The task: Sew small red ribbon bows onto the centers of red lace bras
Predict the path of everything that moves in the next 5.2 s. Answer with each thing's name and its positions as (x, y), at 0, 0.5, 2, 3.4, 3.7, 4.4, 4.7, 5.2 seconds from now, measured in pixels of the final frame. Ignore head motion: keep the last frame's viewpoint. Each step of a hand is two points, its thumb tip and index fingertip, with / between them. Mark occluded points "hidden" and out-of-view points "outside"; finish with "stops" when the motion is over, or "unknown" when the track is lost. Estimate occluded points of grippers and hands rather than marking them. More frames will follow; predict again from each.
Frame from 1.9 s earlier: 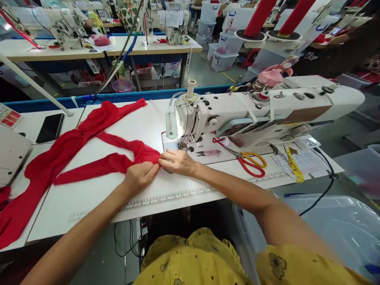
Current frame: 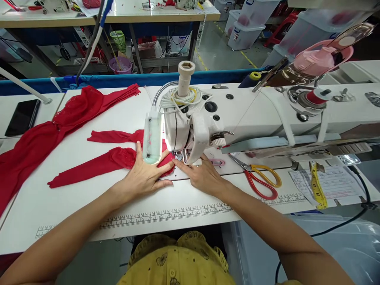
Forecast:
red lace bra: (132, 155) (133, 153) (133, 153) (105, 182) (124, 206) (181, 242) (165, 198) (168, 195)
left hand: (173, 183)/(174, 163) (170, 177)/(171, 163) (167, 166)/(174, 165) (99, 162)/(110, 163) (112, 212)/(129, 193) (110, 214)/(117, 193) (154, 194)/(161, 180) (172, 203)/(176, 188)
right hand: (192, 168)/(173, 160) (193, 166)/(172, 157) (193, 168)/(176, 165) (174, 189)/(167, 189) (139, 217)/(145, 219) (239, 247)/(227, 227) (198, 202)/(188, 191) (191, 201)/(179, 192)

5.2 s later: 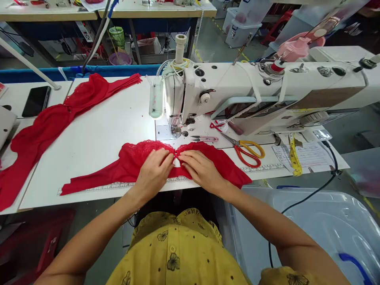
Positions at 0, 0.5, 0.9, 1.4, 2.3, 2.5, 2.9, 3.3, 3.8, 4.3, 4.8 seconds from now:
left hand: (172, 167)/(175, 157) (174, 166)/(174, 148) (174, 168)/(172, 147) (172, 168)/(176, 157) (171, 167)/(176, 157) (171, 166)/(177, 155) (174, 166)/(179, 155) (174, 167)/(178, 156) (171, 148)/(171, 147) (171, 147)/(169, 149) (169, 165)/(175, 161)
right hand: (188, 163)/(178, 157) (180, 170)/(177, 153) (181, 171)/(177, 152) (181, 170)/(177, 154) (182, 169)/(178, 155) stops

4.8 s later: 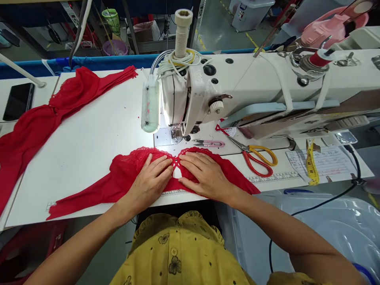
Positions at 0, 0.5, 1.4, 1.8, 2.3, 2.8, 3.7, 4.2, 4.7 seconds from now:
red lace bra: (169, 170) (170, 168) (166, 175) (163, 176) (163, 177) (162, 177) (162, 176) (158, 177) (158, 178)
left hand: (168, 175)/(175, 170) (166, 176)/(176, 167) (161, 181)/(172, 170) (159, 183)/(171, 172) (159, 184)/(171, 173) (159, 183)/(168, 174) (155, 183)/(170, 170) (174, 195)/(174, 177) (179, 200)/(173, 179)
right hand: (181, 178)/(177, 162) (182, 176)/(179, 161) (177, 184)/(173, 167) (177, 186)/(171, 170) (177, 187)/(171, 170) (177, 187)/(171, 171) (177, 167)/(171, 163) (170, 164)/(172, 165) (170, 161)/(172, 163)

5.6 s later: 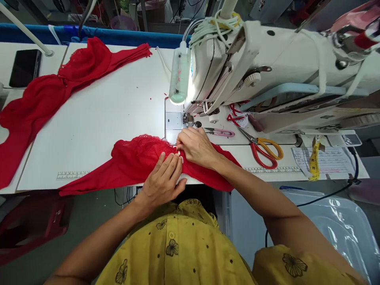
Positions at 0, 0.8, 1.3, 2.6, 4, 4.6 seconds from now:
red lace bra: (163, 158) (171, 159) (172, 157) (171, 158) (154, 166) (140, 176)
left hand: (184, 178)/(184, 159) (170, 165)/(175, 150) (170, 164)/(175, 148) (170, 165)/(174, 148) (163, 144)/(163, 150) (155, 154)/(146, 151)
right hand: (177, 143)/(179, 145) (183, 171)/(181, 149) (183, 170)/(181, 147) (184, 169)/(180, 156) (188, 176)/(189, 174) (156, 157)/(155, 155)

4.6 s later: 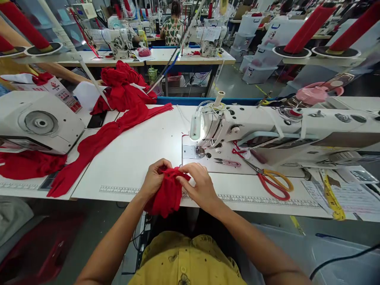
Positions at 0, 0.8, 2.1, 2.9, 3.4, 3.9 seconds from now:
red lace bra: (167, 190) (176, 193) (177, 193) (183, 192) (182, 192) (179, 192)
scissors with red and yellow handles: (268, 179) (268, 179) (268, 179) (268, 177) (238, 188) (215, 186)
left hand: (179, 173)/(172, 171) (175, 178)/(177, 173) (186, 176)/(185, 179) (194, 174)/(193, 177) stops
right hand: (179, 176)/(179, 174) (186, 174)/(187, 179) (186, 175)/(189, 180) (279, 183)/(274, 175) (236, 188)/(239, 187) (212, 187)/(219, 186)

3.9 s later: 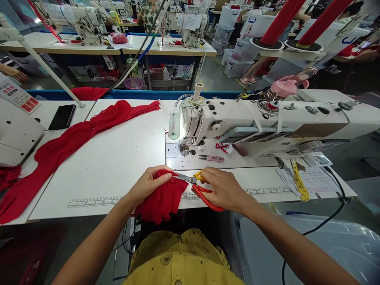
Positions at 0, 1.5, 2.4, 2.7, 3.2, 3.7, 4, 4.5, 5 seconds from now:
red lace bra: (161, 197) (164, 196) (167, 196) (165, 198) (141, 201) (144, 164) (147, 165) (145, 162) (144, 162)
scissors with red and yellow handles: (199, 185) (198, 185) (248, 171) (251, 173) stops
left hand: (173, 175)/(175, 177) (177, 177)/(178, 179) (178, 174)/(175, 178) (177, 178)/(176, 182) (139, 174)/(140, 175) unknown
right hand: (196, 186)/(203, 184) (191, 191)/(207, 187) (243, 171)/(242, 169) (180, 178)/(175, 176) (146, 174)/(146, 178) (173, 165)/(176, 168) (182, 165)/(181, 168) (182, 165)/(180, 164) (183, 166)/(179, 162)

